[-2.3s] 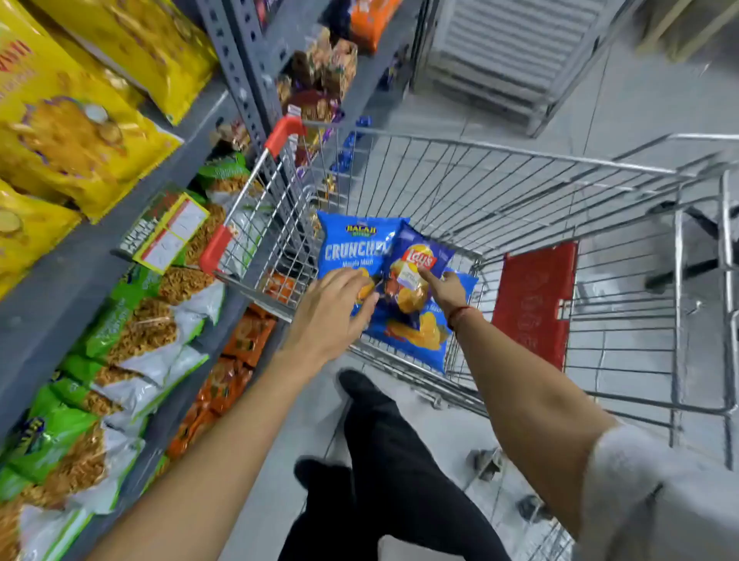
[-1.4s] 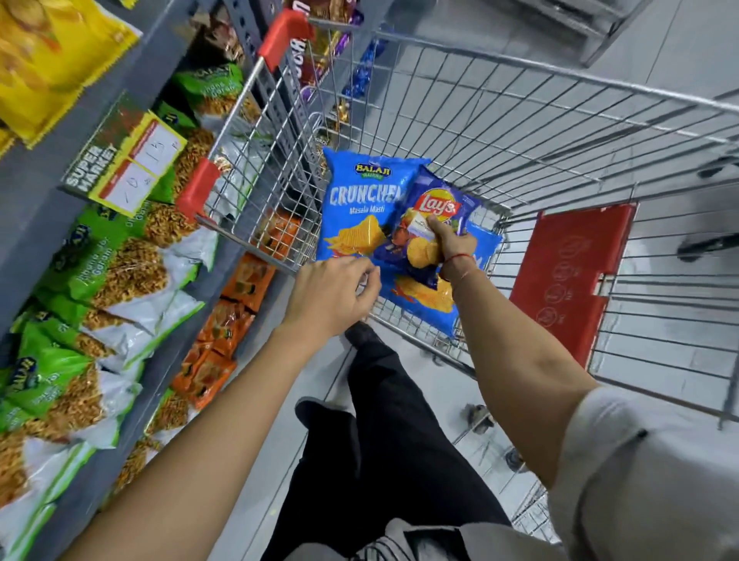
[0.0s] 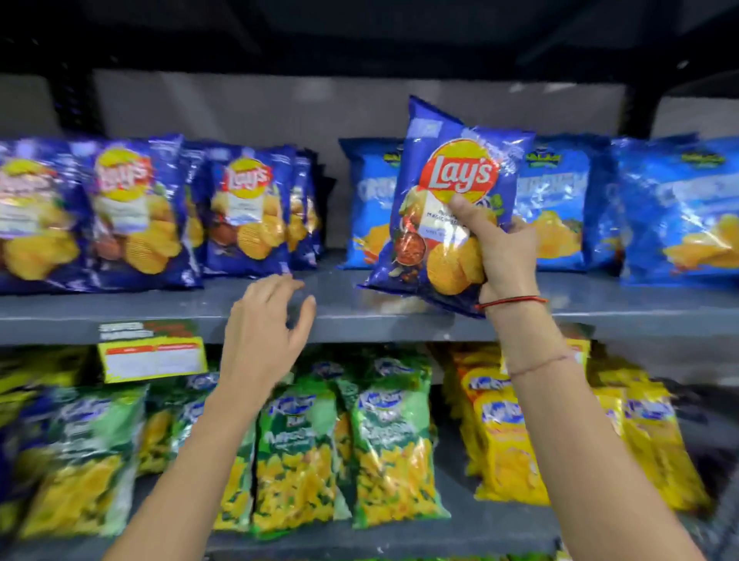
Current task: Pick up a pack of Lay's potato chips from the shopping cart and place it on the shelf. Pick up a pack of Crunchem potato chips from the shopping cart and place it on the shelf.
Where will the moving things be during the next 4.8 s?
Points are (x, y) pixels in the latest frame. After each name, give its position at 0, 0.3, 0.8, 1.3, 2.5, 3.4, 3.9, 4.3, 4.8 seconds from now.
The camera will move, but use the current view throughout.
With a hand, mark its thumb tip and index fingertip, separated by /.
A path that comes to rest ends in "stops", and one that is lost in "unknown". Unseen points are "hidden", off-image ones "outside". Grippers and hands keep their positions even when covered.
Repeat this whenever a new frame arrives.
dark blue Lay's chip bag: (450, 208) (315, 198) (271, 220) stops
blue Crunchem chip bag: hidden hidden hidden hidden outside outside outside (726, 191) (575, 214)
left hand: (311, 298)/(299, 291) (282, 305)/(271, 314) (281, 305)/(270, 306) (406, 316)/(405, 309) outside outside outside (673, 165)/(615, 174) (546, 187)/(512, 199)
right hand: (446, 207)/(462, 205) (302, 195)/(321, 195) (263, 211)/(296, 211) (493, 257)/(507, 257) outside outside outside outside (599, 190)/(608, 194)

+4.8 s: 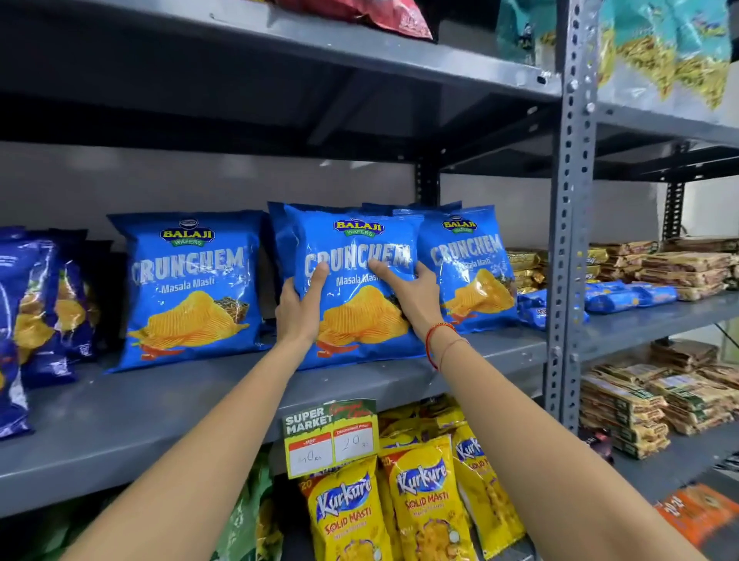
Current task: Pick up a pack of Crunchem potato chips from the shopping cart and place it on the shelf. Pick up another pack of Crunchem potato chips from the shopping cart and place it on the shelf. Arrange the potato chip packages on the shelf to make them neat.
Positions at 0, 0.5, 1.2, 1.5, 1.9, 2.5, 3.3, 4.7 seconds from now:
blue Crunchem chip bag: outside outside outside outside outside outside (491, 307) (179, 305)
left hand: (323, 262)/(307, 272) (385, 318)/(364, 291) outside outside outside outside (436, 311)/(422, 300) (107, 334)/(88, 314)
right hand: (369, 261)/(388, 261) (446, 307)/(456, 303) outside outside outside outside (515, 320)/(543, 311) (197, 276)/(269, 252)

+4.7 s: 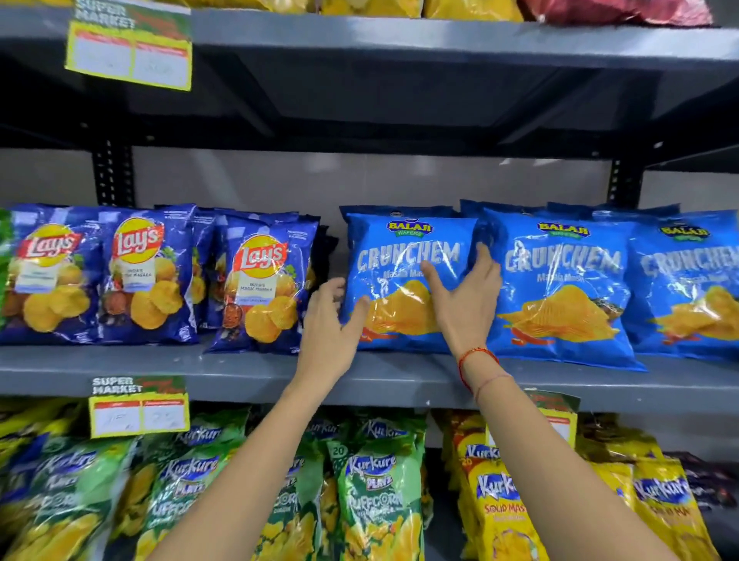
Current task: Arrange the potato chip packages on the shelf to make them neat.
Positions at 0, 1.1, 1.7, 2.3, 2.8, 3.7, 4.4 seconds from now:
dark blue Lay's chip bag: (263, 283) (241, 274) (243, 277) stops
left hand: (366, 295)/(349, 279) (249, 380)/(242, 369) (249, 379)/(240, 368) (351, 298)/(334, 288) (393, 273)/(376, 264) (430, 237)/(419, 224) (529, 264)/(504, 264)
right hand: (425, 259)/(478, 245) (235, 321)/(268, 306) (240, 309)/(276, 297) (437, 263)/(461, 260) (415, 258)/(425, 253) (506, 218)/(536, 205) (591, 264)/(610, 265)

